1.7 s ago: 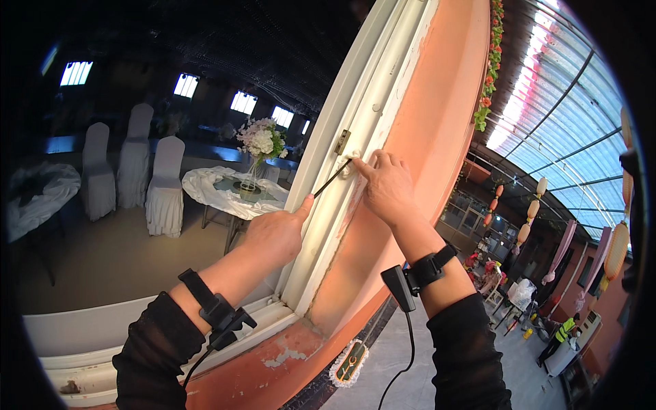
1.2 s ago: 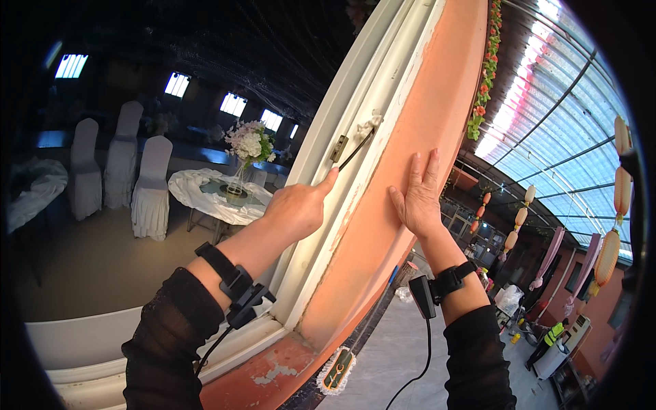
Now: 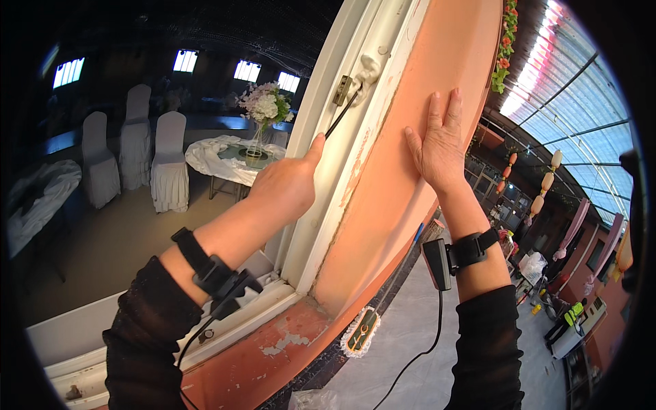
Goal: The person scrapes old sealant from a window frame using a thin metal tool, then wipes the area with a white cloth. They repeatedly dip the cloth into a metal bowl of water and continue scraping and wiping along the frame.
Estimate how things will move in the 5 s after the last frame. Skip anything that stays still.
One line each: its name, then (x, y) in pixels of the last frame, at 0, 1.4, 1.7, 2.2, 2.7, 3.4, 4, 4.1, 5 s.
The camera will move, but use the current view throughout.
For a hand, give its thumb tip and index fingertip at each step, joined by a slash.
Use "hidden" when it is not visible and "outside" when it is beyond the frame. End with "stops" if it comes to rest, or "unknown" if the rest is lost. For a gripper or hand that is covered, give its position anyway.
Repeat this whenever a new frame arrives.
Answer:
thin black metal tool: (330, 131) (330, 139) (294, 222) (321, 172) (271, 229) (338, 125) (386, 12) outside outside
white cloth wad: (366, 78) (360, 81) (331, 171) (354, 122) (318, 210) (373, 79) outside outside outside
left hand: (297, 181)/(312, 140) (315, 170)/(320, 142) (252, 264)/(277, 227) (291, 209)/(307, 179) (231, 254)/(257, 227) (298, 171)/(322, 131) (354, 35)/(369, 11) (365, 15)/(370, 1) outside

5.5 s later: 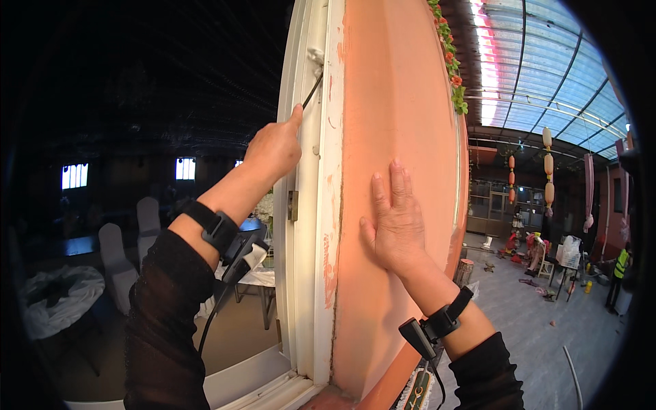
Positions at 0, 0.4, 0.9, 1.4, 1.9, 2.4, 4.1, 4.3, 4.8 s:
thin black metal tool: (306, 101) (305, 59) (291, 140) (288, 158) (282, 262) (279, 355) (293, 316) (290, 340) (283, 360)
white cloth wad: (318, 61) (318, 34) (311, 102) (310, 116) (304, 216) (306, 322) (303, 291) (305, 314) (304, 341)
left hand: (283, 139)/(294, 104) (297, 79)/(289, 72) (270, 181)/(273, 142) (270, 203)/(272, 164) (263, 318)/(266, 272) (257, 391)/(267, 357) (270, 343)/(283, 316) (270, 371)/(280, 343) (262, 387)/(274, 359)
right hand: (366, 219)/(378, 174) (368, 220)/(376, 176) (367, 216)/(375, 174) (364, 216)/(374, 174) (365, 215)/(375, 174) (370, 206)/(378, 168) (374, 201)/(383, 161) stops

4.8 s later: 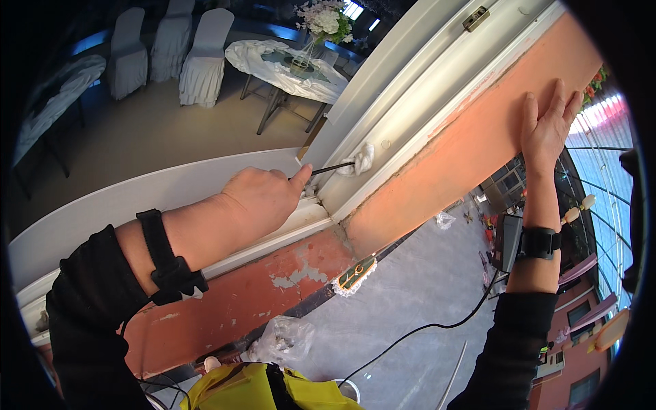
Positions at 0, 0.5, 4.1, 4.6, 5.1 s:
thin black metal tool: (318, 171) (297, 202) (270, 203) (228, 209) (243, 209)
white cloth wad: (360, 160) (325, 198) (318, 206) (287, 215) (305, 215)
left hand: (271, 199)/(305, 165) (266, 220)/(286, 196) (288, 212)/(288, 207) (241, 213)/(256, 202) (254, 214)/(275, 209)

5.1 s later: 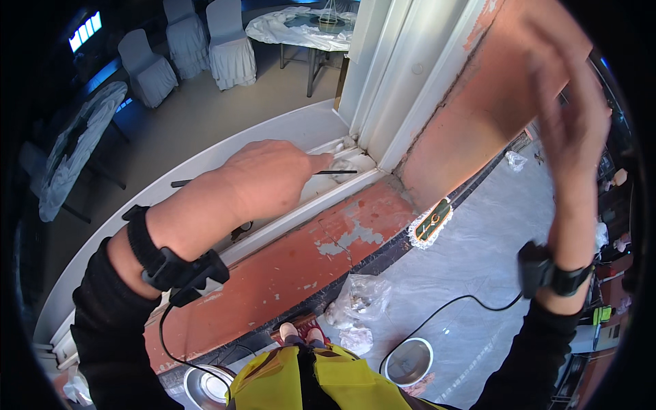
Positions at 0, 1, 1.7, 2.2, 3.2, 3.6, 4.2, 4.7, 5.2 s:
thin black metal tool: (272, 177) (171, 334) (181, 337) stops
white cloth wad: (343, 170) (354, 157) (306, 201) (348, 175) (230, 240) (191, 267) (318, 179) (305, 201) (360, 165)
left hand: (283, 180)/(309, 170) (164, 354)/(160, 327) (173, 351)/(169, 326) (174, 351)/(169, 328) (181, 355)/(174, 328) (177, 350)/(170, 326) stops
right hand: (535, 69)/(542, 36) (364, 159)/(364, 153) (320, 197)/(308, 199) (368, 173)/(354, 178) (250, 240)/(233, 246) (213, 269)/(209, 268) (336, 182)/(326, 181) (325, 200)/(314, 200) (371, 161)/(370, 162)

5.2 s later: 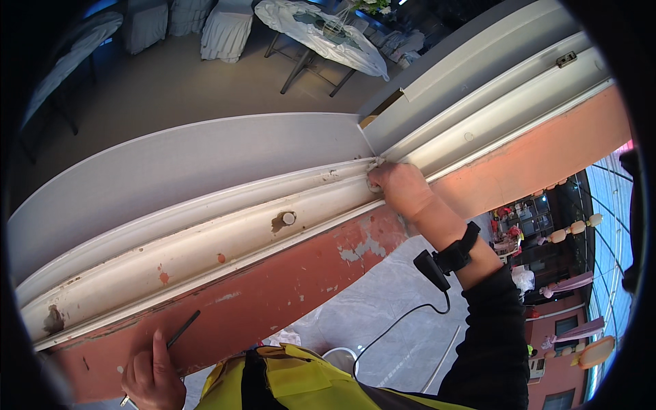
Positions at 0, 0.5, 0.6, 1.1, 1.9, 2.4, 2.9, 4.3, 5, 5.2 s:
thin black metal tool: (170, 343) (169, 345) (171, 344) (172, 346) (221, 258) (334, 135) (304, 137) (335, 137) (297, 133) (328, 133)
white cloth wad: (374, 183) (359, 186) (383, 165) (383, 183) stops
left hand: (154, 357)/(153, 332) (152, 353)/(148, 326) (156, 352)/(155, 332) (157, 354)/(157, 335) (203, 286)/(243, 236) (358, 157)/(351, 160) (328, 163)/(338, 163) (361, 154)/(366, 153) (321, 156)/(332, 158) (352, 151)/(364, 148)
right hand: (385, 184)/(383, 184) (381, 192)/(362, 186) (409, 176)/(390, 168) (397, 184)/(393, 187) (503, 148)/(504, 126) (501, 153)/(504, 127) stops

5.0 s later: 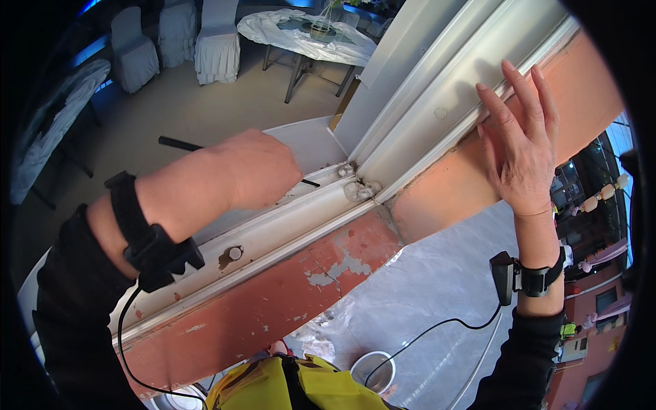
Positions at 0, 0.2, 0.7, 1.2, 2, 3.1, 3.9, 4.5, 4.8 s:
thin black metal tool: (241, 161) (276, 151) (269, 164) (242, 165) (217, 202) (169, 213) (244, 176) (278, 160) (250, 167)
small dirty cloth wad: (346, 170) (346, 170) (339, 172) (324, 178) (299, 188) (283, 197) (337, 171) (351, 164) (339, 169)
left hand: (269, 179)/(289, 176) (303, 165)/(324, 157) (307, 182)/(317, 172) (274, 174)/(291, 158) (244, 213)/(261, 191) (199, 216)/(221, 196) (276, 194)/(278, 187) (310, 178)/(307, 174) (296, 184)/(290, 181)

